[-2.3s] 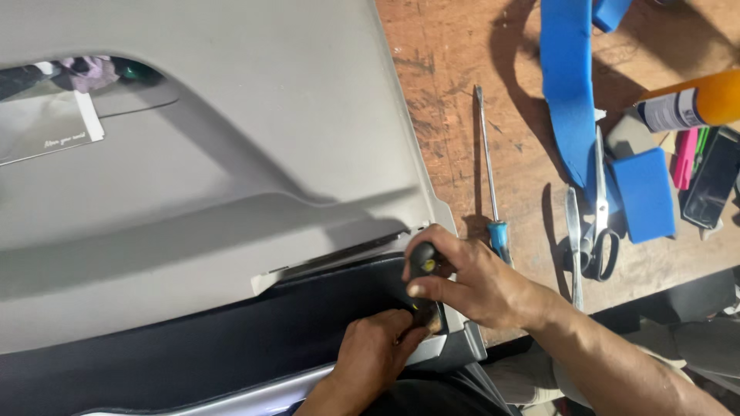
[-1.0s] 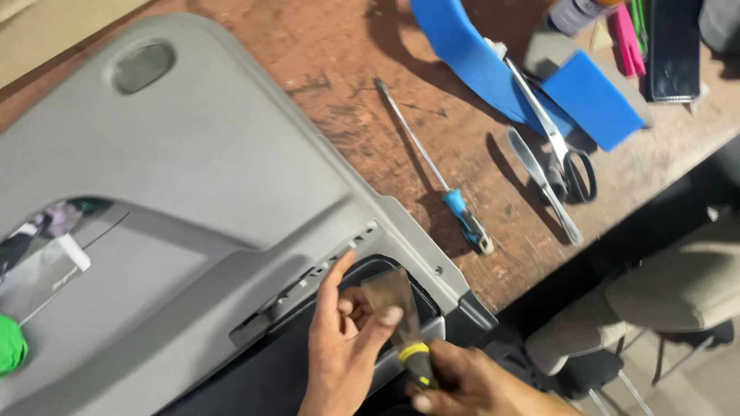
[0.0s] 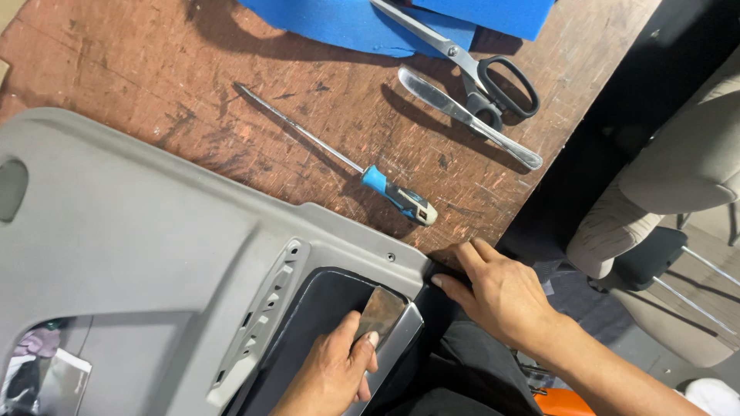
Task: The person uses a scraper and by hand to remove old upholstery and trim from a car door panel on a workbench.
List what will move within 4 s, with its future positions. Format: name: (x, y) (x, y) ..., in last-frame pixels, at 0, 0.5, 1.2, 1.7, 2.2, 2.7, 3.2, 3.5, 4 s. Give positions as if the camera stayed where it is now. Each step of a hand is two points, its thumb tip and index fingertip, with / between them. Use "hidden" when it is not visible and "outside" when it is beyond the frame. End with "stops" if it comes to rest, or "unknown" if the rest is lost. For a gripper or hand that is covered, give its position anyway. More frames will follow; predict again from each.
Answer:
scraper with black and yellow handle: (368, 344) (372, 350) (387, 354) (393, 356) (408, 352) (362, 355) (375, 346) (391, 343) (363, 354)
left hand: (375, 338)/(369, 341) (381, 336)/(387, 339) (392, 331)/(402, 336) (400, 337)/(407, 328) (410, 330)/(416, 325) (369, 339)/(377, 339) (383, 328)/(395, 326) (394, 322)/(401, 321) (370, 332)/(382, 333)
right hand: (440, 284)/(455, 257) (435, 286)/(439, 261) (434, 287)/(437, 265) (434, 286)/(439, 264) (434, 281)/(439, 259) (430, 283)/(437, 261) (431, 284)/(437, 261) (434, 279)/(441, 257) (435, 280)/(443, 257)

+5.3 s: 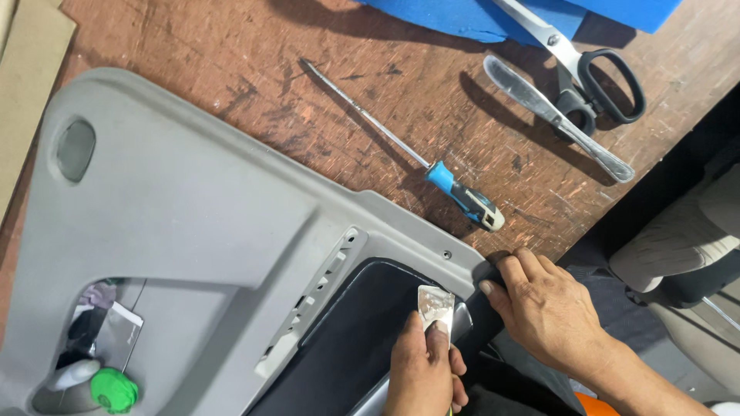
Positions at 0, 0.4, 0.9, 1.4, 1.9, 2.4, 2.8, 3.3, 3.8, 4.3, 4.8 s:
scraper with black and yellow handle: (436, 344) (452, 348) (425, 347) (419, 339) (443, 258) (510, 57) outside stops
silver butter knife: (557, 119) (557, 119) (557, 119) (557, 119) (557, 119) (578, 156) (569, 301) (402, 334) (456, 358) (459, 362) (469, 377)
left hand: (442, 326)/(446, 325) (458, 322)/(458, 328) (437, 319)/(436, 328) (428, 324)/(434, 325) (425, 204)/(442, 201) (461, 37)/(467, 28) (438, 234)/(441, 226) (410, 331)/(426, 334) (463, 356)/(481, 365) (469, 358)/(492, 368) (486, 362)/(491, 380)
right hand: (485, 289)/(503, 270) (488, 286)/(504, 266) (487, 287)/(502, 268) (491, 283)/(508, 265) (573, 222)/(587, 227) (575, 184)/(601, 150) (570, 329)/(579, 299) (507, 361)/(509, 346) (485, 310)/(474, 324) (491, 307)/(482, 320) (502, 296)/(497, 316)

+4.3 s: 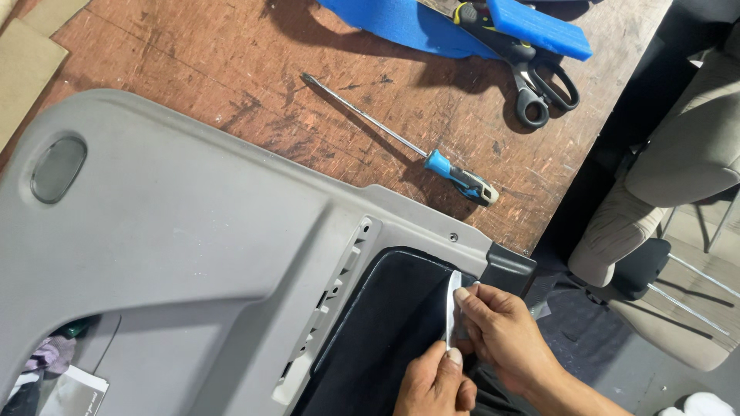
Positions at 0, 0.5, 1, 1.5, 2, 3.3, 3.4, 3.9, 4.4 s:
silver butter knife: (450, 344) (463, 345) (484, 366) (382, 392) (392, 378) (391, 340) stops
left hand: (451, 350)/(473, 358) (471, 343)/(480, 358) (443, 415)/(437, 387) (250, 405)/(203, 353) (263, 414)/(205, 351) (274, 404)/(211, 331) (275, 404)/(209, 333) (278, 392)/(206, 332) (271, 393)/(216, 336)
right hand: (462, 292)/(456, 307) (469, 280)/(468, 301) (453, 309)/(451, 338) (319, 366)/(337, 382) (326, 347)/(342, 366) (330, 320)/(349, 334) (327, 320)/(345, 334) (335, 322)/(357, 328) (332, 320)/(352, 331)

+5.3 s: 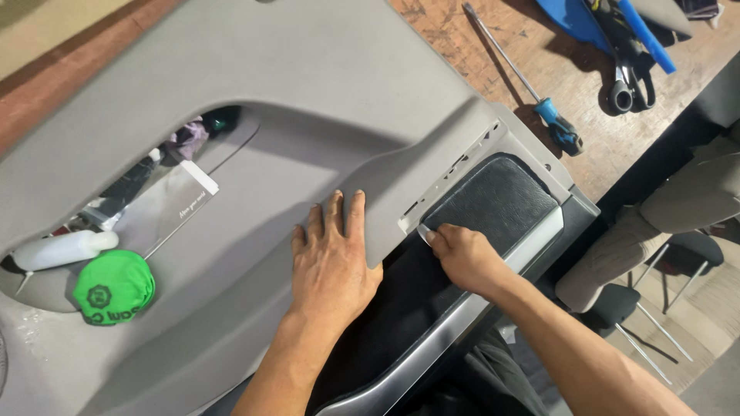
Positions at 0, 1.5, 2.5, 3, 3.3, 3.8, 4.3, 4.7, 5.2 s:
silver butter knife: (468, 268) (477, 265) (475, 268) (472, 256) (487, 269) (480, 248) (496, 256) (487, 242) (502, 246)
left hand: (376, 256)/(355, 187) (392, 255)/(377, 178) (423, 243)/(381, 166) (395, 230)/(387, 166) (394, 228)/(386, 165) (396, 223)/(388, 163) (396, 229)/(387, 165) stops
right hand: (431, 229)/(437, 245) (440, 230)/(447, 249) (441, 233)/(448, 248) (434, 218)/(440, 236) (448, 233)/(459, 257) (446, 213)/(453, 237) (465, 222)/(471, 245) (449, 204)/(457, 226) (469, 211)/(474, 234)

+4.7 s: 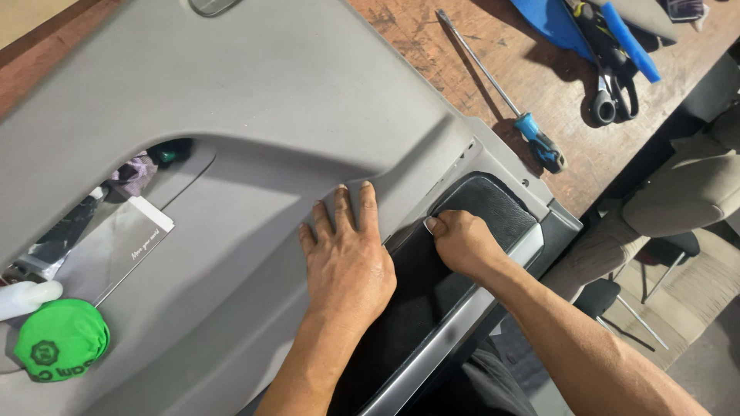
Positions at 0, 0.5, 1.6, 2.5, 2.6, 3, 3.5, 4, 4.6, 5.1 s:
silver butter knife: (468, 253) (483, 257) (480, 247) (489, 245) (487, 242) (488, 249) (496, 242) (490, 235) (477, 293) (460, 277)
left hand: (372, 249)/(362, 184) (374, 253)/(359, 185) (374, 251)/(361, 186) (377, 254)/(358, 188) (375, 253)/(360, 189) (377, 257)/(359, 189) (378, 255)/(360, 188) (375, 252)/(364, 186) (371, 252)/(351, 185) (361, 297)/(335, 214)
right hand: (427, 216)/(438, 237) (448, 223)/(455, 245) (446, 215)/(453, 229) (453, 210)/(460, 231) (449, 207)/(458, 230) (452, 207)/(459, 232) (460, 205)/(468, 230) (455, 198)/(460, 217) (446, 254)/(446, 274) (424, 238)/(427, 261)

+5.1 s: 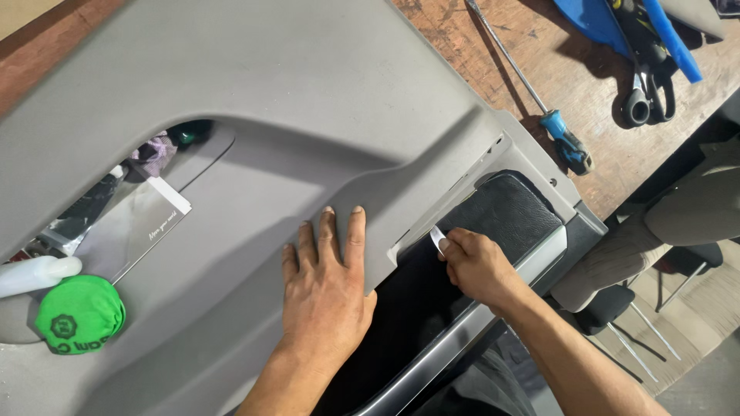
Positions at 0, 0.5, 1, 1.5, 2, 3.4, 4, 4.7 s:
silver butter knife: (476, 283) (477, 297) (466, 275) (473, 288) (484, 296) (469, 308) stops
right hand: (443, 238)/(444, 263) (444, 257)/(447, 278) (431, 240)/(439, 256) (434, 238)/(438, 264) (444, 249)/(450, 275) (426, 246)/(423, 269) (418, 244)/(417, 264) (439, 254)/(432, 273)

